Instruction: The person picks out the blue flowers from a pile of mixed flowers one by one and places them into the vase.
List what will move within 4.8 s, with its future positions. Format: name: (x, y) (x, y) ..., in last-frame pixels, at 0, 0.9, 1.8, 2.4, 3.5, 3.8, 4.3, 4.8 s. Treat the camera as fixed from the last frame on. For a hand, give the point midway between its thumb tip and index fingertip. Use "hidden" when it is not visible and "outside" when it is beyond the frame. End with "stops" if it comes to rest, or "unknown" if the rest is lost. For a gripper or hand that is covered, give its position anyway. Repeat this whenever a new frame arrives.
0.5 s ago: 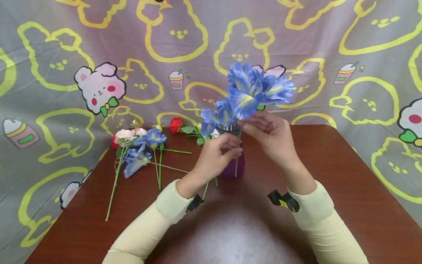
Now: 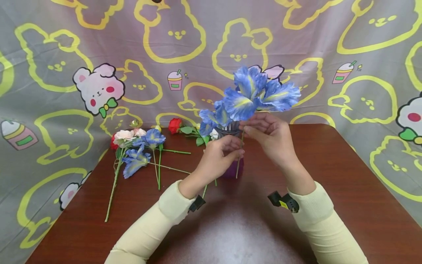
blue iris flower: (258, 94) (272, 87) (330, 46) (288, 65) (258, 88) (247, 91) (238, 95) (241, 95)
left hand: (243, 150) (231, 155) (219, 148) (223, 147) stops
right hand: (247, 124) (256, 116) (292, 76) (264, 89) (242, 105) (243, 109) stops

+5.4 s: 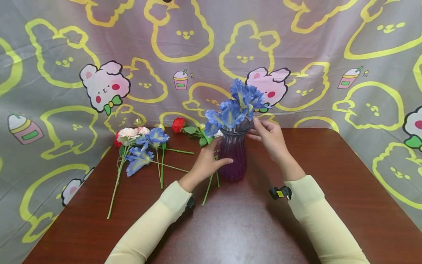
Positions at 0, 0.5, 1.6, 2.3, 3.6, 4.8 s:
blue iris flower: (138, 159) (138, 159) (138, 159) (138, 159) (138, 159) (140, 148)
left hand: (228, 148) (228, 148) (228, 148) (209, 143) (173, 167) (160, 162)
right hand: (252, 120) (248, 129) (237, 136) stops

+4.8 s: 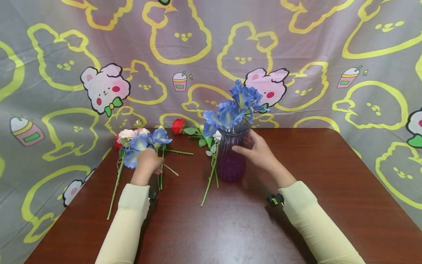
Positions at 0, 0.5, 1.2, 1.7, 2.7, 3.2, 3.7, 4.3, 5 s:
blue iris flower: (139, 149) (143, 126) (161, 88) (183, 84) (235, 97) (250, 104) (261, 110) (261, 109) (289, 94)
left hand: (159, 163) (154, 151) (175, 133) (191, 134) (226, 145) (235, 150) (239, 153) (240, 154) (225, 151)
right hand: (235, 137) (235, 136) (235, 137) (234, 139) (240, 134) (238, 134) (243, 134) (243, 134) (264, 120)

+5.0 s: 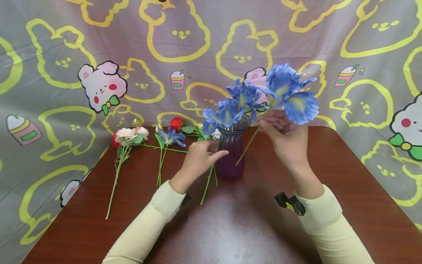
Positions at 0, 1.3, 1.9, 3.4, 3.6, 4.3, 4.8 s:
blue iris flower: (290, 92) (361, 59) (312, 79) (263, 104) (263, 105) (260, 109) (261, 111)
right hand: (263, 118) (303, 86) (275, 103) (253, 118) (253, 117) (250, 124) (239, 132)

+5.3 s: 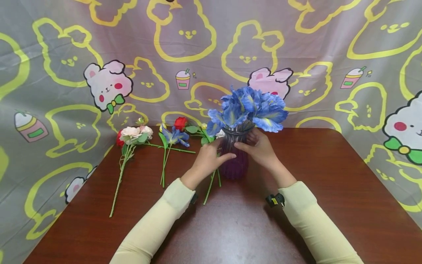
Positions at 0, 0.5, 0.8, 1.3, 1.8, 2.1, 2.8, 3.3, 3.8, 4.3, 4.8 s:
blue iris flower: (175, 137) (175, 137) (175, 137) (175, 137) (175, 137) (175, 137) (177, 137) (175, 135) (179, 122) (181, 112) (186, 100)
left hand: (230, 147) (231, 148) (230, 146) (203, 144) (178, 152) (165, 163) (164, 170) (162, 170) (172, 162) (180, 155) (190, 149)
right hand: (238, 136) (239, 136) (238, 135) (238, 135) (238, 137) (238, 137) (239, 138) (238, 138) (239, 138) (241, 137) (241, 145)

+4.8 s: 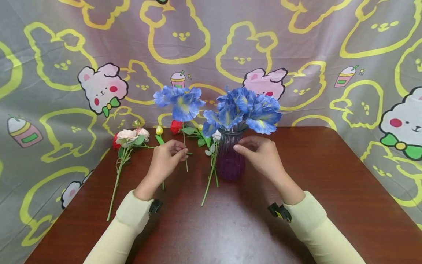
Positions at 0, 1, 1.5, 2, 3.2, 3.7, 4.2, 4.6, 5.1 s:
blue iris flower: (181, 101) (227, 107) (240, 111) (253, 107) (284, 87) (303, 81) (298, 85) (266, 91) (248, 101)
left hand: (186, 150) (222, 157) (228, 160) (230, 159) (225, 146) stops
right hand: (236, 145) (224, 137) (230, 133) (236, 132) (266, 104) (285, 100) (284, 107) (256, 107) (248, 107)

